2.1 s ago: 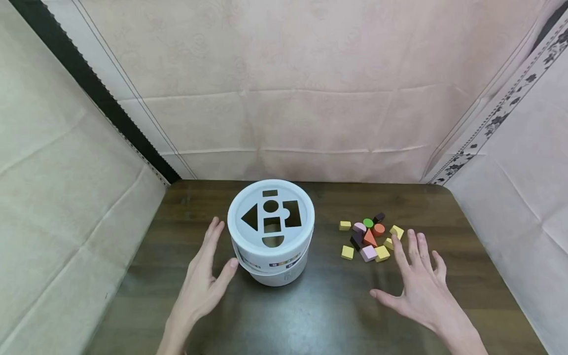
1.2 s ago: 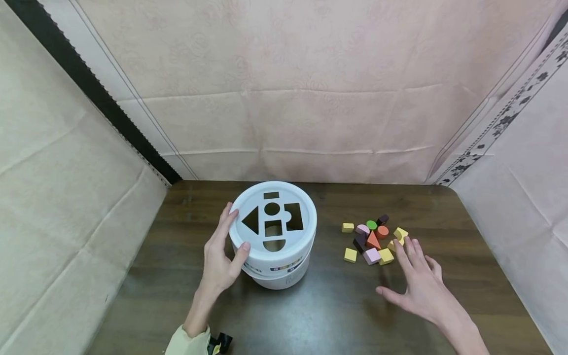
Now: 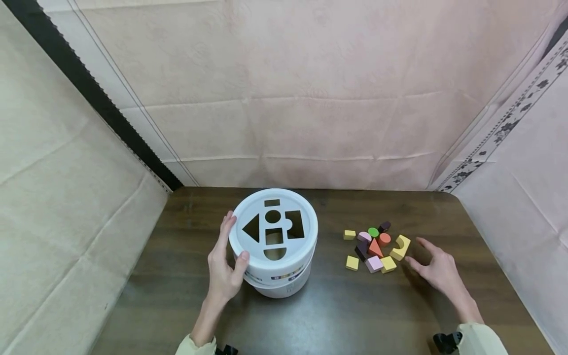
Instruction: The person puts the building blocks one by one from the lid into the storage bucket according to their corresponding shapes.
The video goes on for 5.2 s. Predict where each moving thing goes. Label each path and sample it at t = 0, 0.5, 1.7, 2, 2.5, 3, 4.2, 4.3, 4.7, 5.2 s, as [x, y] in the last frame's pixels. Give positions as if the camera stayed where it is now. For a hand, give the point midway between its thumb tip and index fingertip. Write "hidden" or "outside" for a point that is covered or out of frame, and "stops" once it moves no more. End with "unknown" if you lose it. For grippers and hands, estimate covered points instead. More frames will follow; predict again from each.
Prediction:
yellow arch block: [401, 248] [401, 248] [402, 236] [394, 231] [369, 223] [350, 221] [305, 216] [302, 217] [296, 219] [295, 221]
right hand: [410, 249] [406, 249] [405, 240] [397, 234] [376, 227] [356, 222] [310, 217] [307, 218] [301, 221] [299, 223]

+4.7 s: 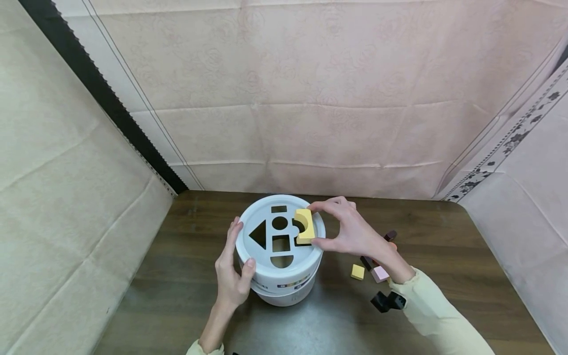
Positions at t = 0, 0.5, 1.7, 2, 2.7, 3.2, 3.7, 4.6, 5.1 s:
right hand: [308, 227] [307, 229] [395, 242] [400, 253] [399, 269] stops

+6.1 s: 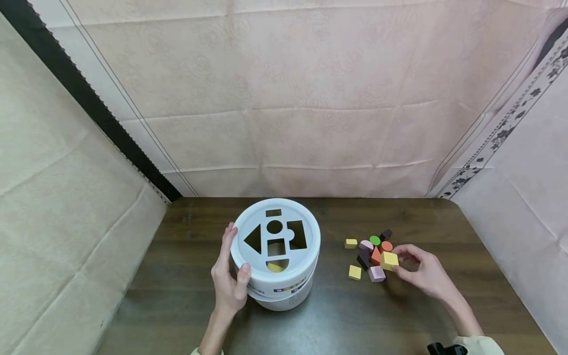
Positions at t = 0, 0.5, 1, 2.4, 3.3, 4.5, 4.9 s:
yellow cube block: [390, 260] [380, 254] [372, 248] [329, 239] [303, 238] [277, 245] hidden
right hand: [391, 262] [381, 255] [376, 249] [332, 241] [305, 240] [279, 248] [285, 242]

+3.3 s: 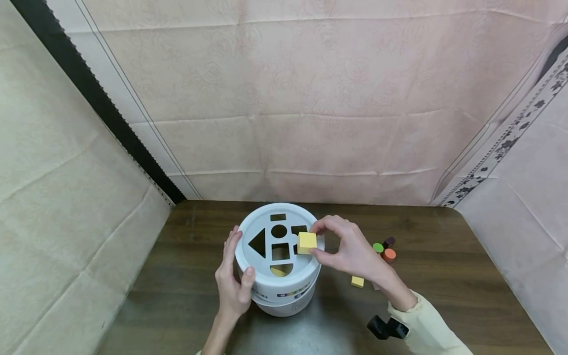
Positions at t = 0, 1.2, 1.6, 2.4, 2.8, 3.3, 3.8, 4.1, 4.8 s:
yellow cube block: [307, 243] [281, 249] hidden hidden hidden hidden hidden hidden hidden
right hand: [310, 244] [283, 252] [289, 246] [379, 244] [392, 260] [391, 274] [386, 280] [383, 282] [381, 280]

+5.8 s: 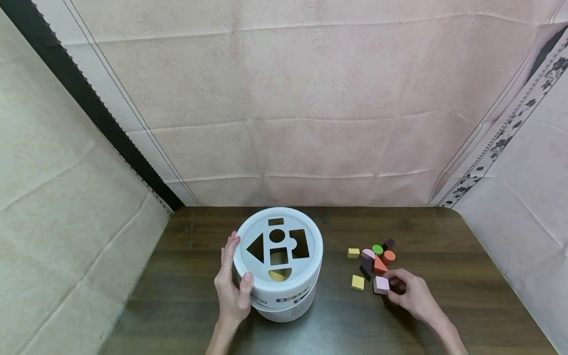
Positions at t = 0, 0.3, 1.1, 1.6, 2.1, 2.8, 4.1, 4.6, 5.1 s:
pink cube block: [381, 285] [379, 279] [363, 261] [347, 250] [322, 247] [289, 249] hidden hidden hidden
right hand: [383, 285] [382, 280] [368, 263] [351, 252] [326, 249] [291, 251] [355, 266] [361, 285] [361, 285]

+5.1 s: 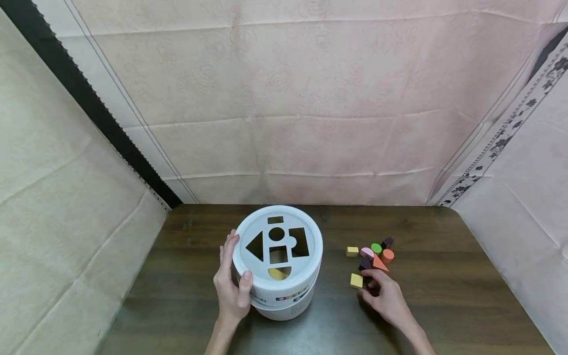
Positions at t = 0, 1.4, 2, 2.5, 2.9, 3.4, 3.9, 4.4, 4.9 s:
flat yellow square block: [357, 281] [355, 272] [348, 254] [339, 244] [323, 245] [299, 247] [280, 250] [277, 253] hidden
right hand: [359, 284] [357, 275] [350, 257] [342, 248] [324, 247] [301, 248] [283, 253] [280, 255] [306, 240]

